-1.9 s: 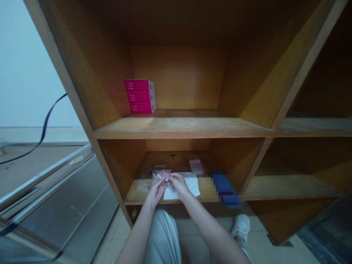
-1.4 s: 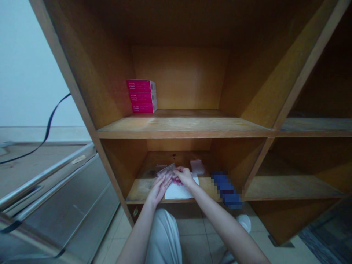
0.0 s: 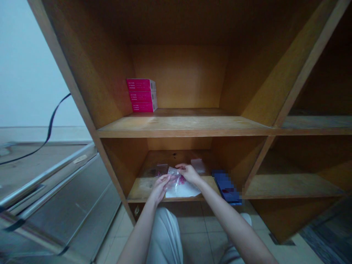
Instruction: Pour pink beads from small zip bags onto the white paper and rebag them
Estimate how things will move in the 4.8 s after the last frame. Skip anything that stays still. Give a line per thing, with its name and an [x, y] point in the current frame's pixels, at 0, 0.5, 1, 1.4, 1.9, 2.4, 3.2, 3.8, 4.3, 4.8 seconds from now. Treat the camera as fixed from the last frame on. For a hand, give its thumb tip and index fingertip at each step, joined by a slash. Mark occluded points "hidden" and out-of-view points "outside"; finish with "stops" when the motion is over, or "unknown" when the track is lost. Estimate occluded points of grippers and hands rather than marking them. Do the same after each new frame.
small clear zip bag: [174, 179] [173, 182] [174, 186] [174, 187] [174, 186] [172, 186] [174, 190] [175, 185] [174, 183] [177, 171]
right hand: [178, 170]/[175, 168] [176, 173]/[175, 173] [177, 175]/[177, 179] [177, 176]/[176, 179] [174, 178]/[173, 179] [172, 177]/[172, 179] [171, 180]/[171, 179] [173, 174]/[172, 178] [176, 172]/[174, 177] [182, 164]/[180, 162]

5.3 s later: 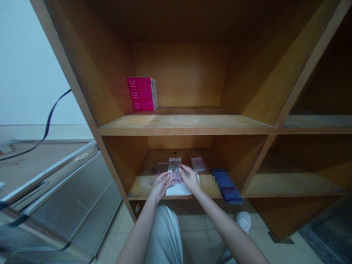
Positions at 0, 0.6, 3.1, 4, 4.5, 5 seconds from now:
small clear zip bag: [175, 169] [175, 169] [197, 163] stops
left hand: [170, 176]/[170, 173] [170, 176]/[169, 173] [167, 174]/[168, 171] [173, 176]/[174, 173] [166, 174]/[166, 168] [165, 171]/[165, 172]
right hand: [181, 171]/[179, 165] [178, 173]/[177, 167] [201, 162]/[198, 160] [193, 173]/[189, 168] stops

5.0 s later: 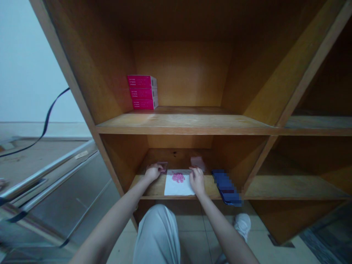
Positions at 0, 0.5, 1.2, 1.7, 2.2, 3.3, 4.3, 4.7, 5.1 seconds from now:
small clear zip bag with pink beads: [161, 168] [153, 158] [165, 158] [170, 161] [168, 164] [166, 168] [164, 172] stops
left hand: [164, 170]/[164, 171] [151, 159]/[150, 157] [156, 156]/[158, 157] [163, 160]/[162, 161] [165, 166]/[157, 159] [167, 167]/[166, 166] [166, 172]/[166, 176] stops
right hand: [193, 173]/[189, 169] [193, 173]/[189, 169] [191, 169]/[188, 165] [179, 159]/[177, 157] [175, 162]/[174, 162] [169, 166]/[167, 166] [172, 172]/[170, 173] [175, 171]/[175, 172] [175, 171]/[172, 169]

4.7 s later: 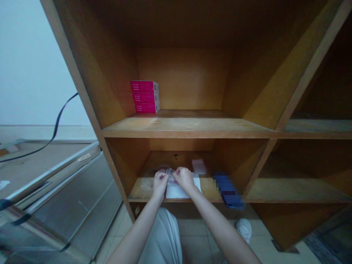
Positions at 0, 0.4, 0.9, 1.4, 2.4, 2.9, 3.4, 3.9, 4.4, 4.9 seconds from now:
small clear zip bag with pink beads: [168, 175] [169, 175] [170, 175] [170, 175] [167, 175] [168, 175] [166, 175] [169, 176] [175, 177] [176, 176]
left hand: [168, 175]/[168, 178] [168, 174]/[168, 178] [168, 175]/[169, 173] [164, 177]/[166, 168] [171, 180]/[171, 167] [171, 178]/[169, 167] [167, 178]/[166, 170] [169, 179]/[168, 171] [177, 180]/[176, 173] [181, 178]/[181, 173]

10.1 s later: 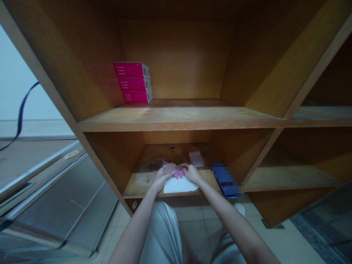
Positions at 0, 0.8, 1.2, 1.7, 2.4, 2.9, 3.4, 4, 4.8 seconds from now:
small clear zip bag with pink beads: [168, 169] [168, 169] [167, 169] [167, 167] [168, 163] [171, 162] [173, 171] [173, 172] [174, 180]
left hand: [175, 172]/[174, 164] [175, 172]/[175, 166] [173, 171]/[173, 164] [172, 170]/[171, 163] [173, 167]/[171, 157] [167, 165]/[164, 156] [167, 164]/[168, 160] [169, 164]/[169, 162] [173, 168]/[173, 168]
right hand: [183, 169]/[178, 167] [178, 172]/[175, 174] [178, 170]/[176, 172] [180, 172]/[177, 172] [178, 164]/[179, 167] [180, 162]/[182, 163] [180, 163]/[179, 162] [179, 164]/[177, 165] [177, 167]/[176, 169]

